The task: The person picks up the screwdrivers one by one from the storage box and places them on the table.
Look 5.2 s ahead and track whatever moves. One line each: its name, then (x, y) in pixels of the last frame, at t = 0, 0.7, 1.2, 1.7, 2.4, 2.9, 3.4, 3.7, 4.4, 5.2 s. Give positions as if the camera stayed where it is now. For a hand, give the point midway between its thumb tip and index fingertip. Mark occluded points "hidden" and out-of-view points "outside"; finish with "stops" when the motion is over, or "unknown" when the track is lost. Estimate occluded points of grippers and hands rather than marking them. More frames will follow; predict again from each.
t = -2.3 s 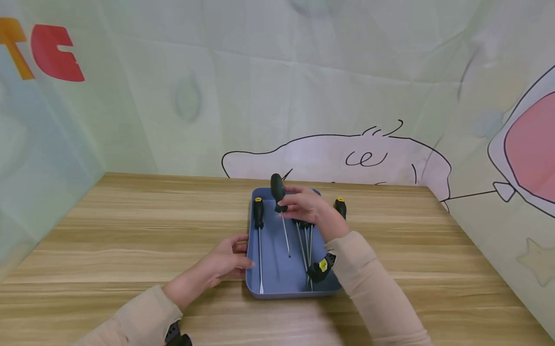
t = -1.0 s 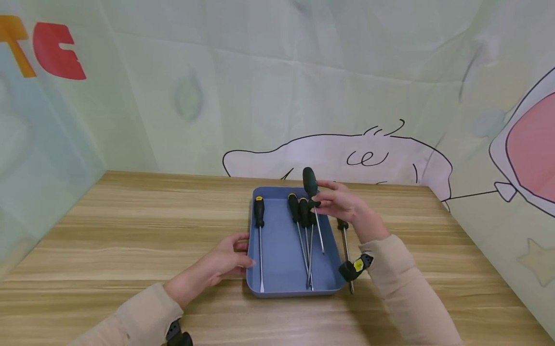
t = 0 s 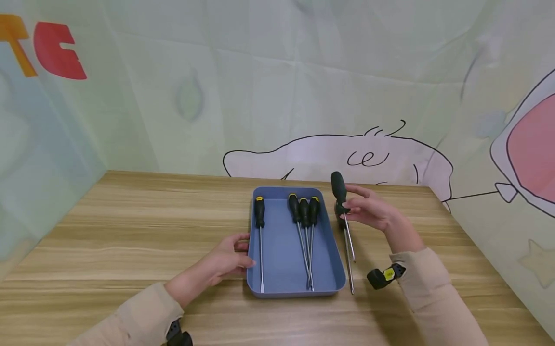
dark green-handled screwdriver: (343, 210) (357, 217) (363, 222) (364, 225) (365, 230) (363, 231) (360, 232) stops
right hand: (333, 196) (347, 202) (353, 206) (355, 211) (355, 216) (351, 217) (347, 219) (347, 219) (351, 216) (345, 207)

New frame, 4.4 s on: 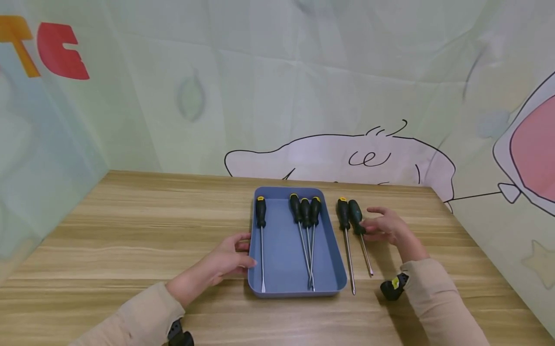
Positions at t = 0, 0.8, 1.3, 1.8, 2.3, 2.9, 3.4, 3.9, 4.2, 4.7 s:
right hand: (352, 216) (346, 207) (340, 204) (331, 202) (324, 199) (310, 199) (301, 198) (293, 200) (287, 201) (278, 203)

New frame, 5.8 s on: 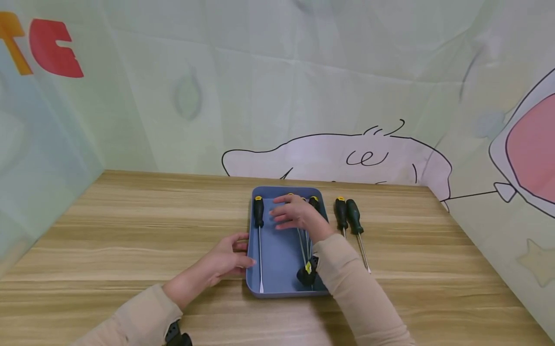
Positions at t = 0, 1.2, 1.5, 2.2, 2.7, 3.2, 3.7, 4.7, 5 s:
black and yellow flathead screwdriver: (259, 235) (258, 235) (257, 234) (256, 231) (258, 231) (262, 228) (264, 225) (275, 221) (278, 219)
right hand: (261, 206) (251, 211) (250, 211) (249, 210) (248, 211) (251, 206) (253, 202) (264, 196) (268, 196)

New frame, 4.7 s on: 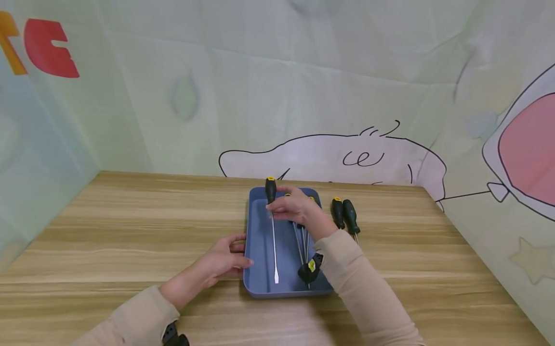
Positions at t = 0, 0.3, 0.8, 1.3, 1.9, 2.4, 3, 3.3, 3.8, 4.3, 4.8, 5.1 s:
black and yellow flathead screwdriver: (272, 221) (276, 220) (280, 219) (284, 219) (293, 218) (300, 220) (309, 220) (316, 219) (327, 221) (333, 223) (345, 225) (352, 227)
right hand: (262, 197) (265, 196) (268, 196) (272, 196) (282, 195) (288, 196) (298, 196) (304, 196) (315, 197) (321, 200) (333, 202) (340, 204)

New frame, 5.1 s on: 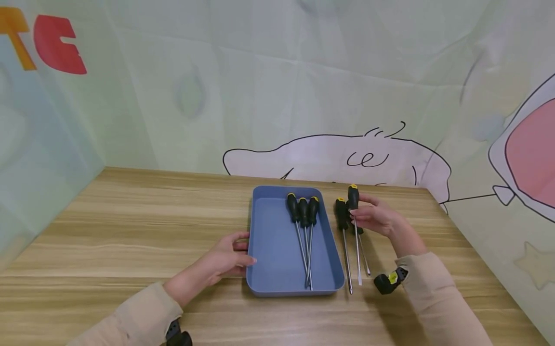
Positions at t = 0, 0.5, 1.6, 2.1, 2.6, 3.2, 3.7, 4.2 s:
black and yellow flathead screwdriver: (356, 228) (361, 230) (370, 240) (369, 239) (369, 239) (370, 230) stops
right hand: (343, 204) (348, 208) (356, 220) (355, 218) (356, 219) (356, 216) (341, 215) (327, 225)

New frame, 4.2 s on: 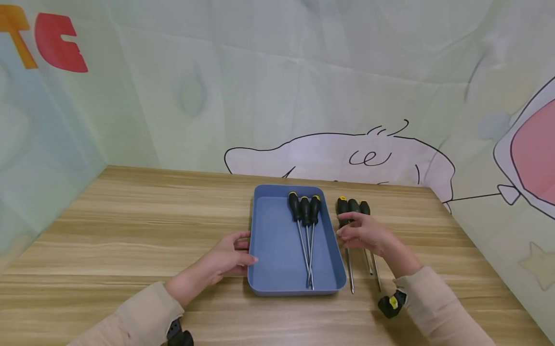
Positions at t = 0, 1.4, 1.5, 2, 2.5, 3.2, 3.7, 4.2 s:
left hand: (245, 246) (246, 245) (247, 246) (244, 243) (240, 234) (243, 226) (250, 222) (256, 221)
right hand: (328, 224) (320, 233) stops

